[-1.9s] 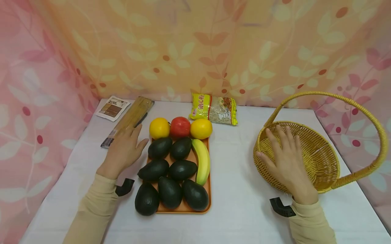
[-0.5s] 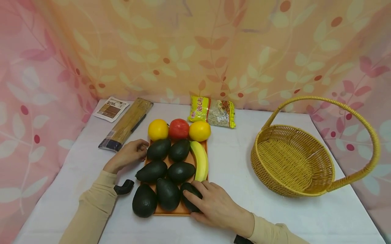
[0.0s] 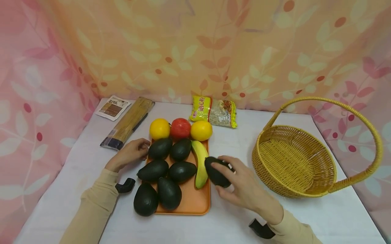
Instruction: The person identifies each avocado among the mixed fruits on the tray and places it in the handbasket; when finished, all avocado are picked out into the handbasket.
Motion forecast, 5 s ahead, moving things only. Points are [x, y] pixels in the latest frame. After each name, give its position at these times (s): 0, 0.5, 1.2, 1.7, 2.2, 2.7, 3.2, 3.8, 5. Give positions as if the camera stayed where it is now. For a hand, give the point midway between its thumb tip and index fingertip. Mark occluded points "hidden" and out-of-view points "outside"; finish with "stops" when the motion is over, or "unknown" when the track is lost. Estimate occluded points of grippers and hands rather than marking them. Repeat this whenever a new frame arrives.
dark green avocado: [218, 171] [284, 140] [273, 157] [271, 159] stops
dark green avocado: [169, 193] [169, 193] [169, 193] [169, 193] [169, 193] [169, 193] [168, 192] [168, 194] [302, 146]
right hand: [214, 177] [281, 140] [270, 157] [268, 158] [264, 148] [203, 172] [162, 205] [163, 203] [300, 145]

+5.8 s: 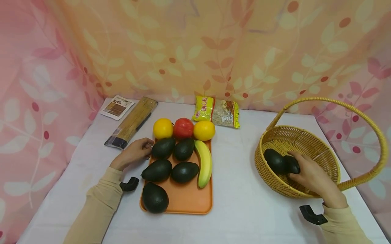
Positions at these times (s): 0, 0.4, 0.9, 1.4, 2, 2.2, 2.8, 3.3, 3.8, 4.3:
dark green avocado: [185, 172] [185, 172] [185, 172] [185, 172] [183, 172] [183, 172] [182, 175] [221, 147] [294, 137] [312, 150]
right hand: [289, 165] [289, 163] [285, 152] [217, 161] [177, 180] [176, 181] [177, 181] [217, 150] [293, 135] [314, 150]

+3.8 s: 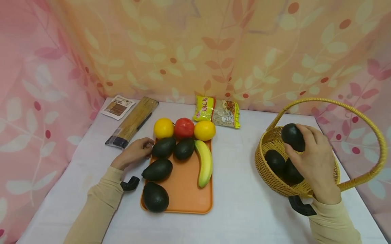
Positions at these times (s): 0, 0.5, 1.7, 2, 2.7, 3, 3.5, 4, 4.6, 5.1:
dark green avocado: [294, 138] [312, 151] [308, 168] [310, 172] stops
dark green avocado: [156, 197] [156, 197] [156, 197] [156, 197] [156, 197] [154, 196] [153, 195] [154, 195] [229, 144] [288, 140]
right hand: [293, 135] [314, 151] [306, 154] [268, 148] [166, 188] [147, 204] [146, 207] [150, 204] [221, 150] [288, 139]

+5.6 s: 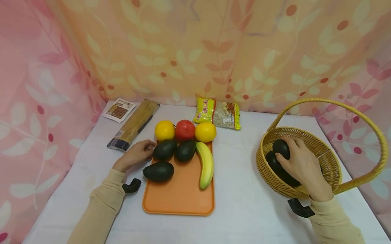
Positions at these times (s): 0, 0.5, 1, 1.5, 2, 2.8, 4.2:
dark green avocado: [159, 171] [159, 171] [159, 171] [159, 171] [159, 171] [157, 179] [295, 131]
right hand: [281, 147] [280, 144] [277, 147] [245, 142] [170, 175] [156, 182] [297, 131]

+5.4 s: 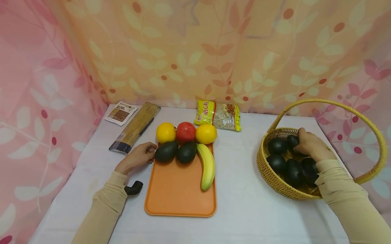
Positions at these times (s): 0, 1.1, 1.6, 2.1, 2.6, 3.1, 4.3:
dark green avocado: [186, 152] [186, 152] [186, 152] [184, 154] [186, 157] [186, 159] [302, 138]
right hand: [300, 144] [284, 128] [221, 135] [183, 157] [182, 159] [182, 159] [305, 136]

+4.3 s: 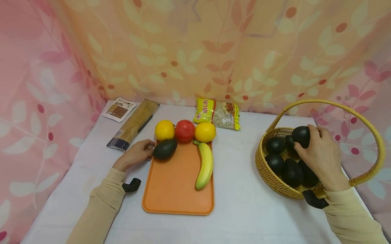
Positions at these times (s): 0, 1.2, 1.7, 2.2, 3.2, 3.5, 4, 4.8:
dark green avocado: [301, 138] [317, 153] [314, 157] [312, 162] [314, 164] stops
right hand: [304, 136] [320, 154] unknown

